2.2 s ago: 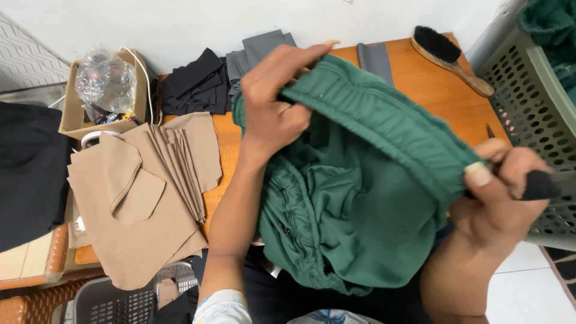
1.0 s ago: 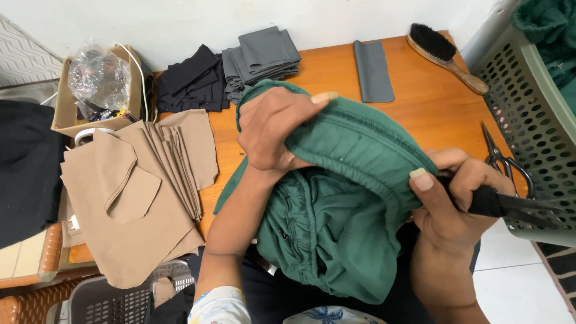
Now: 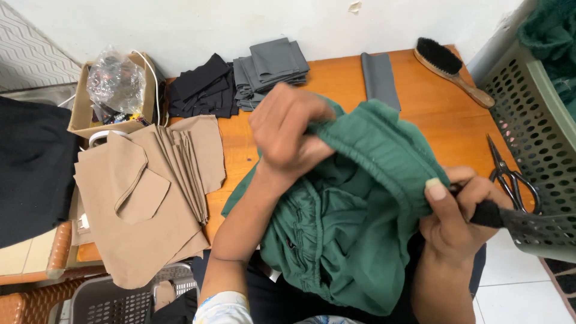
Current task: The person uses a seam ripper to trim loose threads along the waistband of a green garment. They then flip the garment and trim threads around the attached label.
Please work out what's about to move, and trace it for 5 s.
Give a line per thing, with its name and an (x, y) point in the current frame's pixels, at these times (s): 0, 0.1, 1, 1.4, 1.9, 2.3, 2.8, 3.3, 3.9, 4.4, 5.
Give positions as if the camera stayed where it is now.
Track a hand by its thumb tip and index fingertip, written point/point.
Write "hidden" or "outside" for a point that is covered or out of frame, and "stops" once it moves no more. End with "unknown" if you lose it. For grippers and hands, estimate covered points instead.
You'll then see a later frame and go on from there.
green garment with elastic waistband: (347, 205) (348, 200) (325, 213) (330, 209) (337, 213) (328, 214) (330, 215) (329, 214) (324, 217) (324, 218) (319, 215)
black thread snips: (495, 216) (498, 202) (430, 265) (432, 273) (438, 273) (401, 254) (515, 233) (478, 227) (397, 221) (491, 205) (426, 239)
left hand: (350, 111)/(328, 118) (323, 105)/(333, 100) (326, 157)/(301, 132) (333, 197)/(284, 152) (337, 230)/(301, 162) (333, 234)/(305, 166) (323, 220)/(296, 163) (336, 203)/(293, 160) (340, 200)/(312, 174) (340, 202)/(299, 169) (338, 202)/(285, 159)
right hand: (432, 184)/(464, 215) (439, 170)/(466, 204) (385, 239)/(411, 265) (390, 248)/(416, 278) (374, 221)/(409, 264) (350, 207)/(370, 243) (472, 182)/(488, 228) (426, 179)/(448, 220) (344, 195)/(373, 225) (457, 153)/(467, 194) (374, 215)/(404, 242)

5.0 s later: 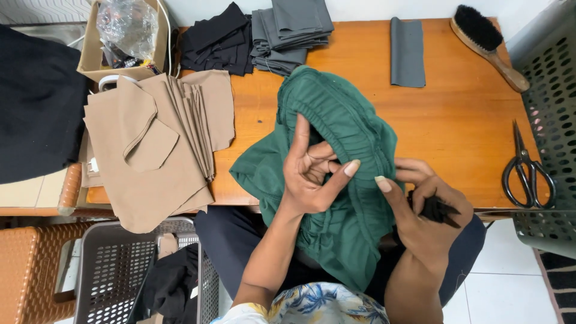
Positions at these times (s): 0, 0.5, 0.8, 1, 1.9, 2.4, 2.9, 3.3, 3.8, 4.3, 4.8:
green garment with elastic waistband: (328, 176) (329, 162) (327, 148) (327, 147) (334, 167) (337, 163) (333, 160) (332, 157) (330, 158) (328, 153) (337, 155)
black thread snips: (437, 210) (426, 184) (434, 200) (446, 207) (444, 159) (468, 123) (459, 112) (459, 111) (461, 106) (460, 101) (464, 91)
left hand: (349, 166)/(299, 114) (335, 112)/(267, 59) (323, 81)/(253, 34) (310, 67)/(248, 26) (379, 139)/(377, 115) (284, 157)/(285, 146) (309, 159)/(293, 143) (359, 182)/(340, 161) (356, 226)/(362, 228) (400, 300)/(377, 299) (304, 152)/(304, 159)
right hand: (386, 182)/(412, 212) (379, 176)/(415, 201) (382, 189)/(419, 209) (389, 194)/(428, 214) (387, 140)/(416, 172) (420, 96)/(445, 132) (411, 85)/(438, 122) (411, 84)/(439, 121) (412, 80)/(439, 118) (409, 76)/(436, 111) (416, 67)/(444, 100)

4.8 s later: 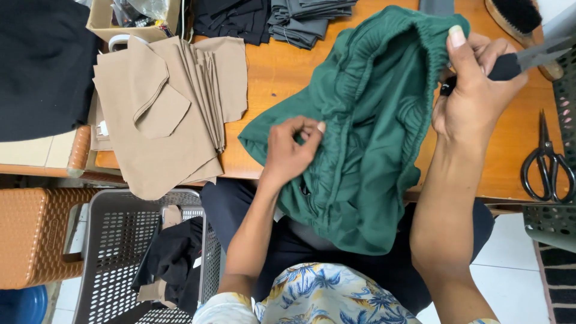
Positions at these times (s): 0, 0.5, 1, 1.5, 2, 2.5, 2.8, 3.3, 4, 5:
green garment with elastic waistband: (358, 131) (347, 135) (345, 133) (345, 125) (344, 132) (341, 135) (344, 136) (347, 134) (350, 133) (352, 135)
black thread snips: (508, 67) (470, 61) (438, 107) (378, 130) (424, 128) (425, 145) (428, 154) (421, 164) (440, 172) (438, 178)
left hand: (323, 126)/(322, 133) (312, 63)/(313, 78) (315, 36)/(314, 55) (314, 18)/(315, 38) (327, 145)/(321, 112) (328, 105)/(329, 112) (328, 112)/(332, 117) (330, 124)/(335, 126) (332, 141)/(338, 140) (343, 160)/(334, 126)
right hand: (457, 37)/(482, 76) (432, 42)/(454, 69) (403, 91)/(421, 119) (337, 139)/(371, 144) (367, 130)/(406, 143) (375, 147)/(408, 164) (373, 151)/(412, 170) (365, 151)/(401, 177) (382, 151)/(413, 181) (376, 161)/(410, 191)

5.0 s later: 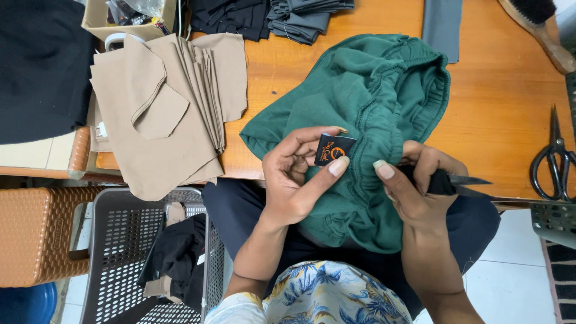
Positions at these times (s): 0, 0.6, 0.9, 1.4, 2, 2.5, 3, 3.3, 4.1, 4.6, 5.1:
black thread snips: (443, 182) (434, 183) (445, 174) (415, 176) (415, 175) (413, 173) (400, 162) (404, 158) (405, 167) stops
left hand: (343, 164)/(335, 128) (354, 166)/(330, 130) (350, 167)/(315, 143) (357, 178)/(336, 165) (358, 175)/(338, 146) (358, 174)/(336, 144) (350, 175)/(330, 138) (347, 177)/(328, 129) (343, 180)/(327, 130) (343, 179)/(323, 127) (344, 180)/(324, 126)
right hand: (378, 164)/(414, 195) (373, 163)/(406, 197) (448, 185)/(434, 168) (389, 164)/(402, 160) (386, 163)/(403, 160) (386, 159)/(402, 156) (377, 174)/(398, 145) (376, 172)/(386, 151) (374, 171)/(384, 163) (382, 176)/(385, 160) (380, 178)/(382, 163)

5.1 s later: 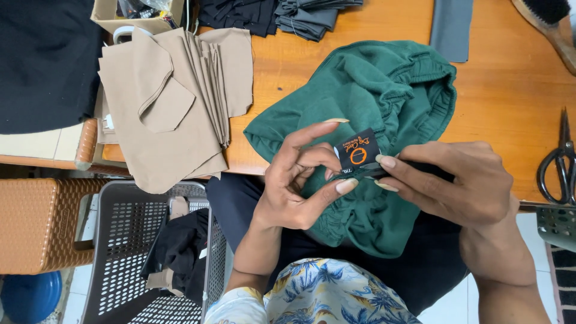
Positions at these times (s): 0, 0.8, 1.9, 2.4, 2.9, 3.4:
black thread snips: (407, 168) (410, 168) (412, 164) (442, 145) (410, 168) (401, 170)
left hand: (348, 179)/(330, 124) (352, 180)/(327, 125) (346, 178)/(318, 125) (325, 174)/(300, 142) (320, 175)/(285, 159) (328, 174)/(299, 151)
right hand: (384, 178)/(387, 163) (393, 175)/(393, 163) (400, 173)/(400, 151) (402, 142)/(403, 127) (391, 168)/(381, 146) (384, 180)/(378, 159)

